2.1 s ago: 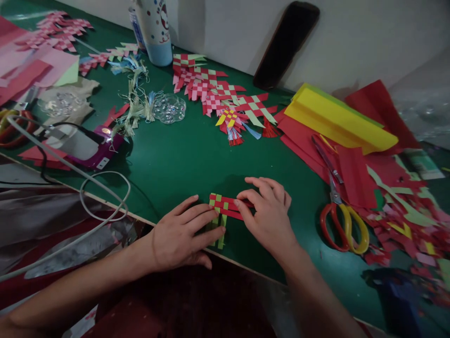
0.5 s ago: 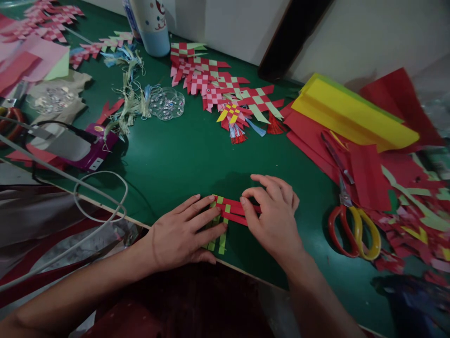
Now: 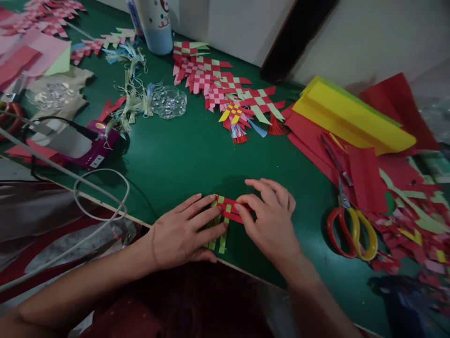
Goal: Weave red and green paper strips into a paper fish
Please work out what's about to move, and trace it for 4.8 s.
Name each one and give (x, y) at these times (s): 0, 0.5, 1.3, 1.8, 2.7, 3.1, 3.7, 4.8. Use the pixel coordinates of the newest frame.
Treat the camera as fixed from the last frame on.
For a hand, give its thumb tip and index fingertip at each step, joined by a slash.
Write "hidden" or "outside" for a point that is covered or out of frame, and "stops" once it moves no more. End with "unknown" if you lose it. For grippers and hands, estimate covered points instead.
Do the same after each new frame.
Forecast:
left hand: (217, 260)/(226, 226) (217, 261)/(226, 226) (217, 260)/(226, 226) (217, 260)/(226, 225) (217, 259)/(226, 225) (217, 259)/(225, 226) (219, 261)/(225, 219) (206, 223)/(217, 215)
right hand: (240, 202)/(239, 205) (238, 205)/(238, 208) (237, 205)/(236, 207) (237, 205)/(235, 205) (231, 212)/(235, 212) (234, 211)/(236, 212) (234, 211)/(235, 212) (235, 234)/(230, 220)

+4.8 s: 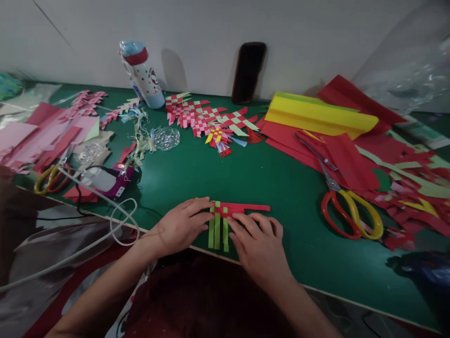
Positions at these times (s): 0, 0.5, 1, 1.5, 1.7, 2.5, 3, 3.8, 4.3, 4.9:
red and green woven paper strips: (224, 215) (225, 214) (224, 213) (223, 214) (223, 214) (216, 218) (217, 214) (223, 216) (222, 224) (223, 224)
left hand: (206, 224)/(215, 218) (209, 248)/(218, 222) (225, 277)/(228, 233) (227, 280)/(230, 235) (227, 280)/(230, 235) (228, 265)/(230, 232) (201, 228)/(210, 221) (207, 239)/(213, 214) (206, 239)/(213, 222) (206, 245)/(214, 227)
right hand: (233, 231)/(227, 220) (234, 231)/(229, 221) (242, 203)/(235, 202) (231, 207)/(232, 208) (232, 206)/(232, 207) (210, 201)/(212, 201) (228, 218)/(221, 215) (214, 256)/(209, 240) (218, 256)/(213, 255) (218, 253)/(214, 255)

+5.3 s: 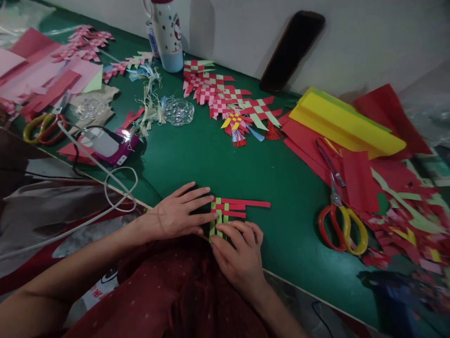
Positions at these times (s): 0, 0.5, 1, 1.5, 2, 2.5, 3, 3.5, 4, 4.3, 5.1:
left hand: (202, 230)/(215, 215) (205, 235)/(217, 215) (212, 241)/(224, 214) (213, 244)/(224, 219) (215, 244)/(225, 220) (210, 217)/(221, 209) (216, 209)/(223, 204) (215, 218)/(224, 214) (220, 233)/(227, 213) stops
right hand: (215, 239)/(213, 240) (213, 246)/(211, 243) (244, 231)/(241, 220) (241, 212)/(243, 216) (242, 212)/(243, 215) (222, 226)/(221, 226) (213, 235)/(211, 234) (222, 234)/(219, 231) (243, 204)/(248, 207) (243, 209)/(242, 211) (238, 206)/(236, 204)

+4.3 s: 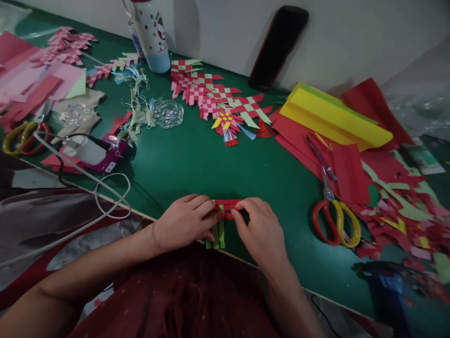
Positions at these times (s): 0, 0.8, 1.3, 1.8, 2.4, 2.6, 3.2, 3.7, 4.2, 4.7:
red and green woven paper strips: (224, 212) (223, 212) (224, 212) (225, 213) (220, 213) (219, 212) (212, 212) (209, 215) (215, 213) (216, 213)
left hand: (215, 237)/(223, 214) (213, 237)/(222, 212) (215, 237)/(220, 210) (212, 245)/(223, 221) (211, 244)/(222, 222) (211, 245)/(222, 222) (206, 258)/(212, 241) stops
right hand: (237, 209)/(236, 212) (232, 207)/(230, 205) (236, 207)/(233, 200) (239, 207)/(234, 202) (224, 214)/(224, 215) (223, 211)/(224, 212) (215, 215)/(216, 215) (210, 207)/(211, 210) (221, 211)/(217, 208) (221, 212)/(217, 207)

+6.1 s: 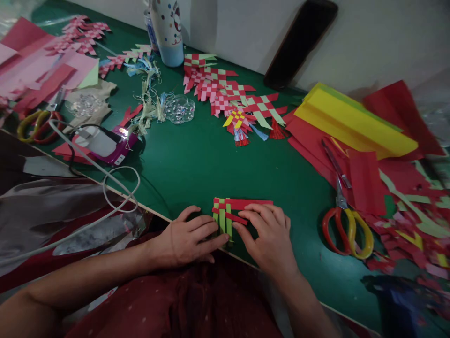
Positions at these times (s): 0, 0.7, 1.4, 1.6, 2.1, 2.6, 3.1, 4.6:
left hand: (215, 258)/(225, 238) (220, 258)/(229, 233) (220, 258)/(229, 234) (220, 257)/(229, 234) (220, 257)/(229, 234) (214, 250)/(223, 229) (212, 241)/(219, 219) (218, 206)/(219, 201)
right hand: (238, 219)/(240, 214) (240, 213)/(240, 217) (239, 214)/(237, 212) (241, 211)/(239, 209) (239, 221)/(233, 214) (239, 222)/(234, 213) (241, 221)/(235, 213) (217, 246)/(216, 237)

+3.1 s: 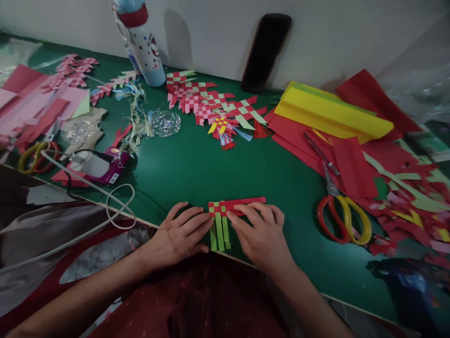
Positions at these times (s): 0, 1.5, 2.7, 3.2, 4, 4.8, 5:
left hand: (209, 245)/(213, 223) (212, 210)/(212, 205) (212, 207)/(211, 201) (209, 200)/(211, 200) (214, 245)/(224, 220) (214, 243)/(222, 222) (214, 242)/(227, 227)
right hand: (235, 222)/(228, 215) (214, 250)/(212, 241) (216, 245)/(214, 245) (215, 251)/(213, 248) (234, 253)/(231, 240) (237, 223)/(239, 218) (237, 229)/(237, 229)

